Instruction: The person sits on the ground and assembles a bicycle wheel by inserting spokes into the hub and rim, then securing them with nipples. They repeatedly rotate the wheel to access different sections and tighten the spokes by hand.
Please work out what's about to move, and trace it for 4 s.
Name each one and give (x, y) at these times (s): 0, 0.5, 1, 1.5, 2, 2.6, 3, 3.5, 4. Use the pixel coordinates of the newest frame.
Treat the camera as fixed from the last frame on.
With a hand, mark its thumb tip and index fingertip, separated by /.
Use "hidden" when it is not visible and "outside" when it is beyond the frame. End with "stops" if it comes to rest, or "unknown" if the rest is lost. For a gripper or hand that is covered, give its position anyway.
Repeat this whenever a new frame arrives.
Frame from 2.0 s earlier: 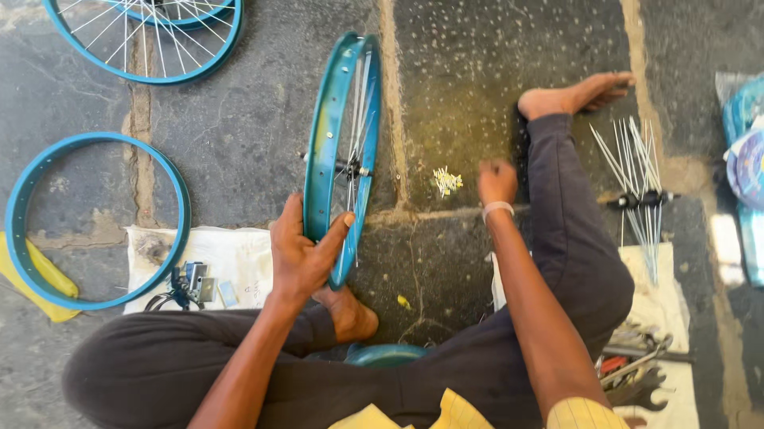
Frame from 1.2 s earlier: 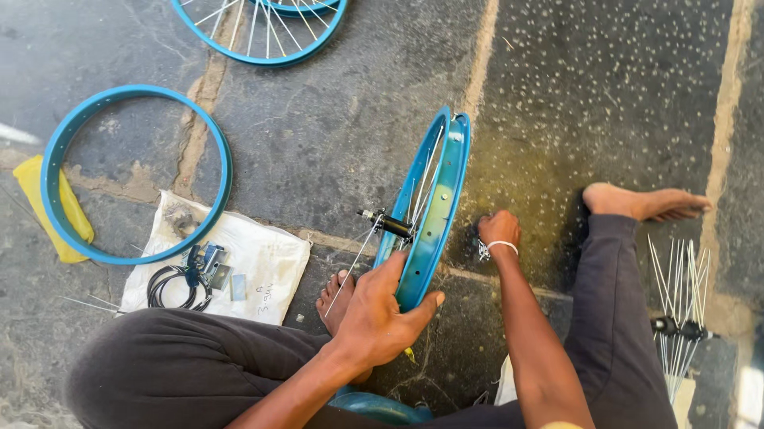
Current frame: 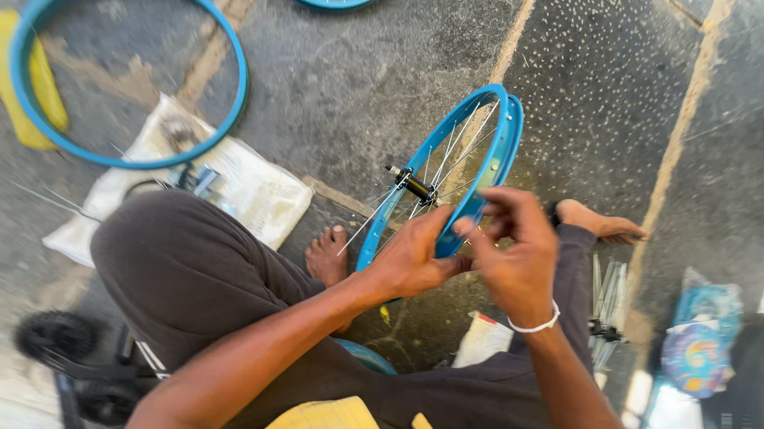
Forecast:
partly laced blue bicycle wheel: (437, 188) (429, 200) (444, 207) (439, 200) (440, 189) (395, 207) (401, 205) (451, 203) (446, 197)
left hand: (466, 250)/(459, 228) (377, 226)/(377, 198) (374, 237)/(373, 202) (370, 229)/(370, 194) (378, 221)/(377, 219) (385, 241)/(379, 247) (393, 243)/(385, 245) (374, 237)/(369, 202) (371, 227)/(374, 192)
right hand: (465, 227)/(486, 199) (369, 220)/(346, 209) (391, 228)/(370, 217) (372, 217)/(349, 208) (406, 214)/(411, 207) (406, 201)/(407, 198) (411, 197)/(413, 195) (432, 241)/(435, 227) (368, 222)/(353, 196)

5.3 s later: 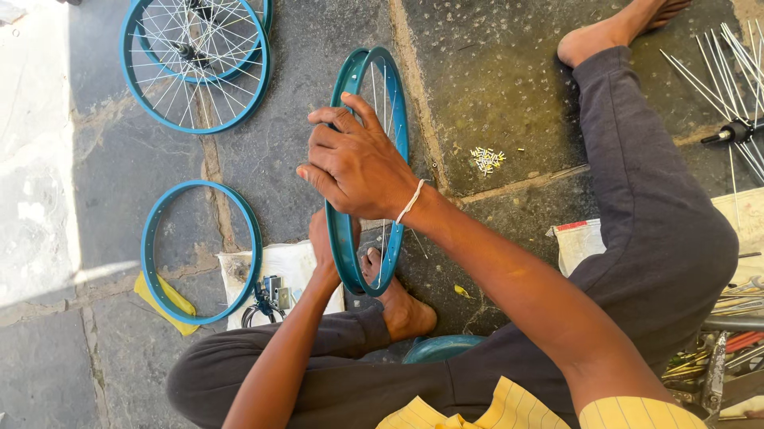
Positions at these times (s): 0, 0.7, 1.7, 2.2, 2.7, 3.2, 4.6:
partly laced blue bicycle wheel: (368, 170) (365, 169) (358, 152) (373, 172) (367, 168) (363, 162) (335, 186)
left hand: (354, 210)/(345, 214) (293, 173)/(315, 174) (380, 229)/(353, 198) (386, 229)/(355, 172) (376, 187)/(344, 133) (379, 195)/(361, 178) (387, 196)/(365, 180)
right hand: (302, 174)/(314, 170) (305, 180)/(321, 174) (392, 209)/(380, 201) (370, 216)/(374, 207) (365, 193)/(363, 182) (357, 186)/(358, 178) (352, 188)/(336, 169)

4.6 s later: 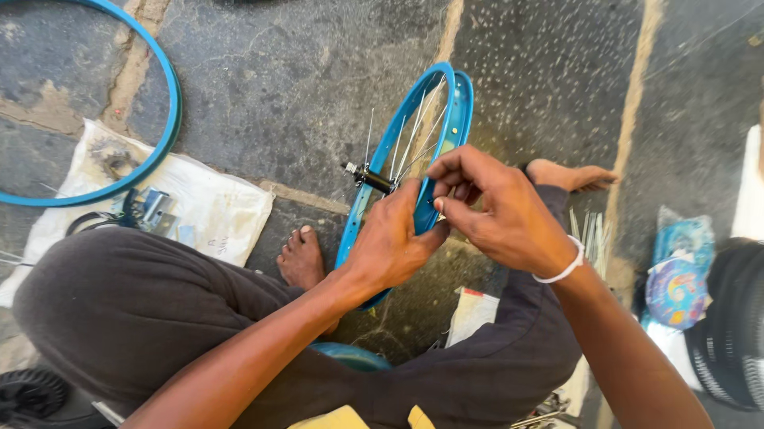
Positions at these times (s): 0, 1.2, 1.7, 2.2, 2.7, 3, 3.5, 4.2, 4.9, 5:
partly laced blue bicycle wheel: (406, 185) (398, 197) (404, 194) (401, 194) (390, 191) (346, 185) (386, 155) (415, 185) (398, 199) (398, 200)
left hand: (449, 223)/(430, 194) (357, 207)/(357, 178) (351, 203)/(350, 177) (335, 204)/(335, 179) (330, 203)/(326, 177) (310, 275)/(284, 217) (389, 226)/(374, 223) (447, 238)/(425, 234) (446, 240)/(433, 224) (446, 243)/(431, 227)
right hand: (436, 202)/(431, 175) (369, 233)/(361, 198) (344, 230)/(342, 205) (344, 232)/(348, 211) (326, 212)/(306, 204) (421, 188)/(421, 182) (429, 200)/(436, 197) (481, 183)/(474, 172) (440, 236)/(434, 208) (439, 236)/(431, 208)

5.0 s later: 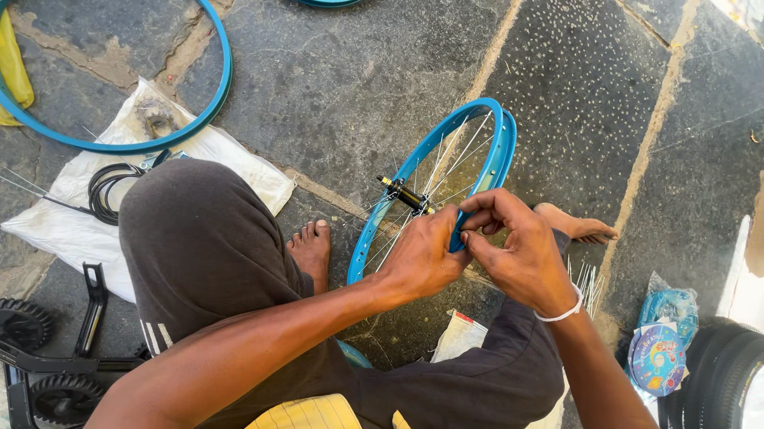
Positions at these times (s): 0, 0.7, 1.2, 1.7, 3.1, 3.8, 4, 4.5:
partly laced blue bicycle wheel: (431, 195) (432, 205) (430, 197) (431, 193) (424, 192) (366, 197) (371, 199) (376, 198)
left hand: (469, 245)/(457, 228) (392, 223)/(397, 194) (374, 215)/(370, 183) (366, 207)/(363, 175) (366, 211)/(362, 175) (368, 228)/(356, 195) stops
right hand: (467, 236)/(464, 208) (392, 233)/(379, 209) (370, 228)/(362, 202) (368, 222)/(359, 200) (365, 205)/(343, 215) (387, 201)/(389, 200) (389, 203)/(391, 201) (396, 202)/(395, 198)

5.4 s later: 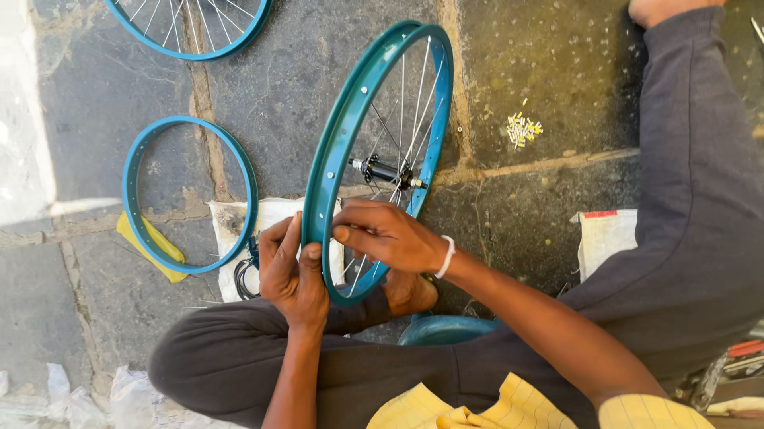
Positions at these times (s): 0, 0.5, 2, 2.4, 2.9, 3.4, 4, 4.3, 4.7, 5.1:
partly laced blue bicycle wheel: (377, 163) (354, 146) (337, 156) (347, 149) (339, 153) (340, 142) (343, 152) (334, 157) (359, 156) (302, 130)
left hand: (318, 245)/(298, 215) (262, 119)/(285, 161) (309, 206)/(231, 122) (322, 194)/(302, 160) (332, 192)/(307, 157) (350, 180)/(317, 146) (346, 179)/(315, 143) (346, 183)/(318, 137) (364, 189)/(357, 157) (359, 208)/(322, 159)
right hand: (336, 238)/(325, 228) (423, 209)/(428, 192) (400, 115)/(389, 109) (412, 138)/(398, 128) (421, 104)/(395, 93) (395, 178)/(399, 168) (393, 155)/(404, 164) (393, 177)/(383, 168) (376, 172)/(382, 159) (523, 106)/(532, 97)

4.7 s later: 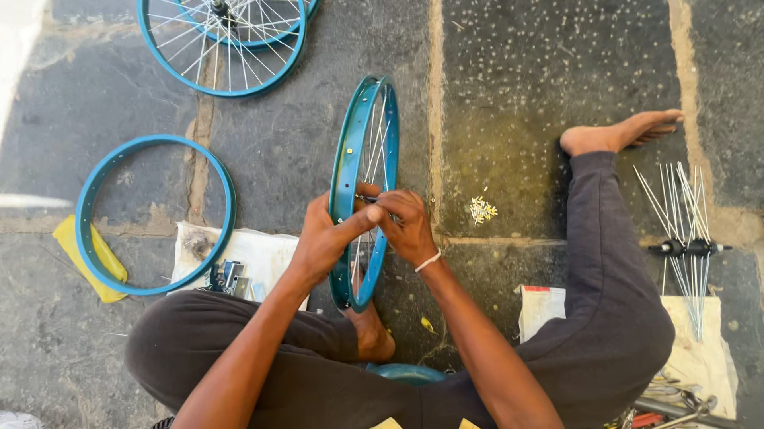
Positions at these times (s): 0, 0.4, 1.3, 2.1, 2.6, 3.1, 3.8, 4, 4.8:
partly laced blue bicycle wheel: (364, 194) (339, 159) (350, 170) (340, 186) (353, 189) (359, 185) (362, 174) (361, 179) (356, 179)
left hand: (371, 215)/(366, 193) (370, 226)/(348, 184) (393, 216)/(370, 185) (392, 218)/(378, 183) (353, 188)/(350, 183) (315, 192)/(323, 169) (309, 189)/(320, 174) (309, 190)/(313, 167) (394, 223)/(364, 207)
right hand: (372, 211)/(376, 204) (480, 192)/(488, 187) (374, 177)/(367, 157) (353, 196)/(364, 185) (375, 194)/(371, 189) (338, 205)/(335, 198) (320, 195)/(318, 205) (324, 192)/(317, 205) (492, 198)/(496, 194)

